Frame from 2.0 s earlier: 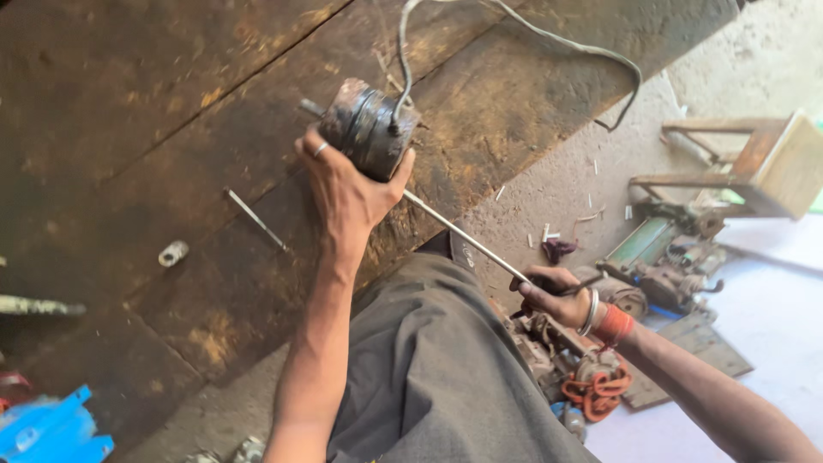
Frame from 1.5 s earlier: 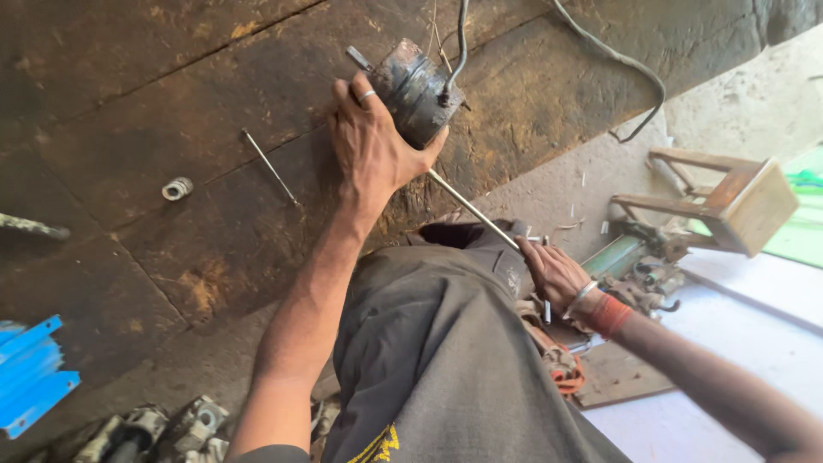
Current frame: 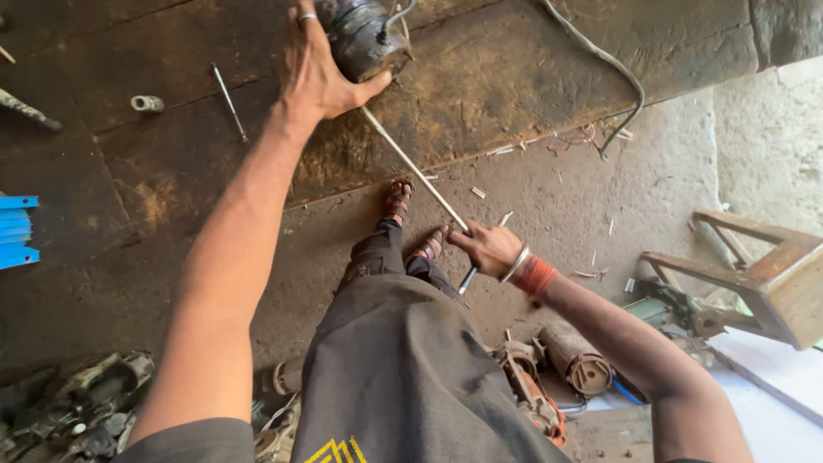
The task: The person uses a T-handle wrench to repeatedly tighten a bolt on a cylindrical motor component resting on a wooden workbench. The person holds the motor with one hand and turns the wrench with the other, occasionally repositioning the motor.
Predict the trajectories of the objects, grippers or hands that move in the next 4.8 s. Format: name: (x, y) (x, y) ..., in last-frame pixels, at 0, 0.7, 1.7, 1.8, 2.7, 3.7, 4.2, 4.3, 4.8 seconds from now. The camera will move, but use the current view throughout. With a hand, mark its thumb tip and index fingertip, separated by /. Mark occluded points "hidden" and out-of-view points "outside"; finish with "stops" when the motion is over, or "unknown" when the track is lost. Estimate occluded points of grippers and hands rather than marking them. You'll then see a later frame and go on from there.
T-handle wrench: (422, 177) (429, 178) (453, 177) (433, 168) (448, 173) (452, 175) (448, 168) (444, 176) (441, 166)
cylindrical motor with cable: (366, 36) (351, 31) (365, 25) (360, 29) (369, 26) (372, 23) (372, 15) (370, 24) (369, 17)
left hand: (379, 87)/(303, 2) (379, 77)/(297, 8) (390, 79)/(301, 4) (378, 91)/(293, 11) (384, 83)/outside (385, 75)/outside (386, 77)/outside (388, 75)/outside (386, 76)/outside
right hand: (465, 254)/(452, 234) (479, 225)/(462, 228) (489, 237)/(527, 215) (480, 242)/(491, 218) (502, 238)/(505, 223) (508, 233)/(506, 221) (493, 219)/(482, 214) (492, 221)/(482, 214) (481, 250)/(499, 219)

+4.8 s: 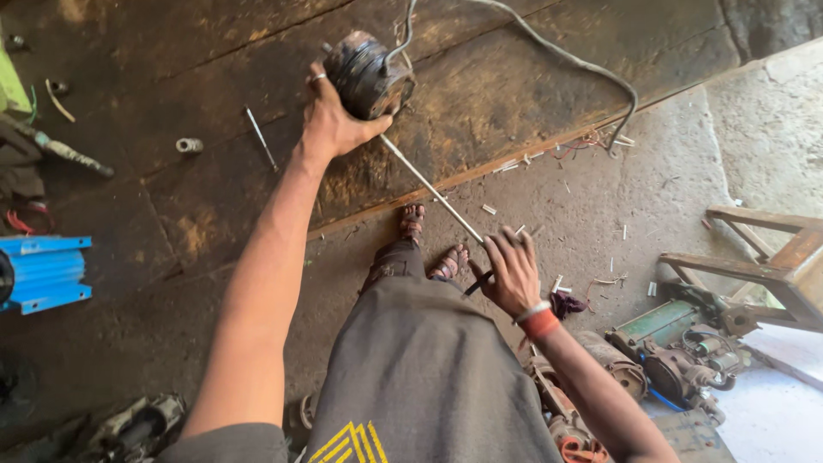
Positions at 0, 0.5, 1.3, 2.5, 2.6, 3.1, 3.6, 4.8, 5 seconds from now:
T-handle wrench: (440, 197) (446, 200) (455, 201) (438, 213) (442, 203) (448, 205) (509, 202) (453, 212) (453, 210)
left hand: (386, 123)/(309, 59) (384, 122)/(315, 59) (397, 123)/(322, 62) (386, 132)/(310, 74) (384, 131)/(307, 73) (393, 130)/(315, 73) (367, 122)/(318, 66) (368, 116)/(330, 57) (369, 116)/(332, 58)
right hand: (484, 271)/(498, 242) (521, 239)/(515, 234) (513, 244)/(507, 252) (483, 261)/(482, 266) (488, 249)/(479, 264) (508, 253)/(492, 262) (551, 257)/(536, 268) (483, 245)/(491, 253) (481, 244)/(490, 251)

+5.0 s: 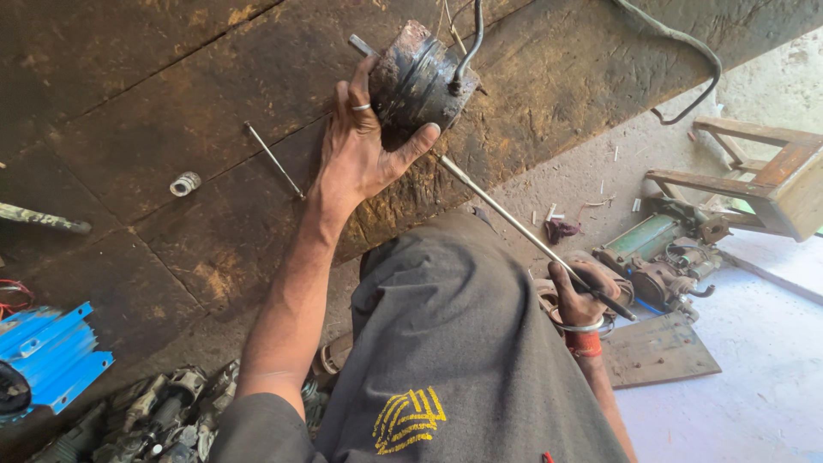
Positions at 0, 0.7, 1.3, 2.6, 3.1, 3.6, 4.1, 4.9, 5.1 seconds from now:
T-handle wrench: (511, 219) (506, 212) (501, 210) (502, 191) (488, 190) (496, 186) (497, 183) (501, 173) (500, 169)
cylindrical motor with cable: (419, 80) (415, 88) (400, 84) (404, 54) (403, 59) (403, 59) (400, 56) (403, 53) (401, 48)
left hand: (430, 141)/(365, 56) (431, 144)/(353, 69) (428, 145)/(356, 73) (428, 117)/(330, 37) (425, 121)/(346, 33) (428, 117)/(353, 32) (425, 112)/(343, 31) stops
right hand: (553, 263)/(560, 267) (557, 235)/(559, 231) (552, 277)/(570, 239) (557, 238)/(540, 229) (560, 234)/(541, 227) (569, 239)/(559, 223) (575, 230)/(578, 210) (583, 210)/(555, 219) (586, 205)/(567, 203)

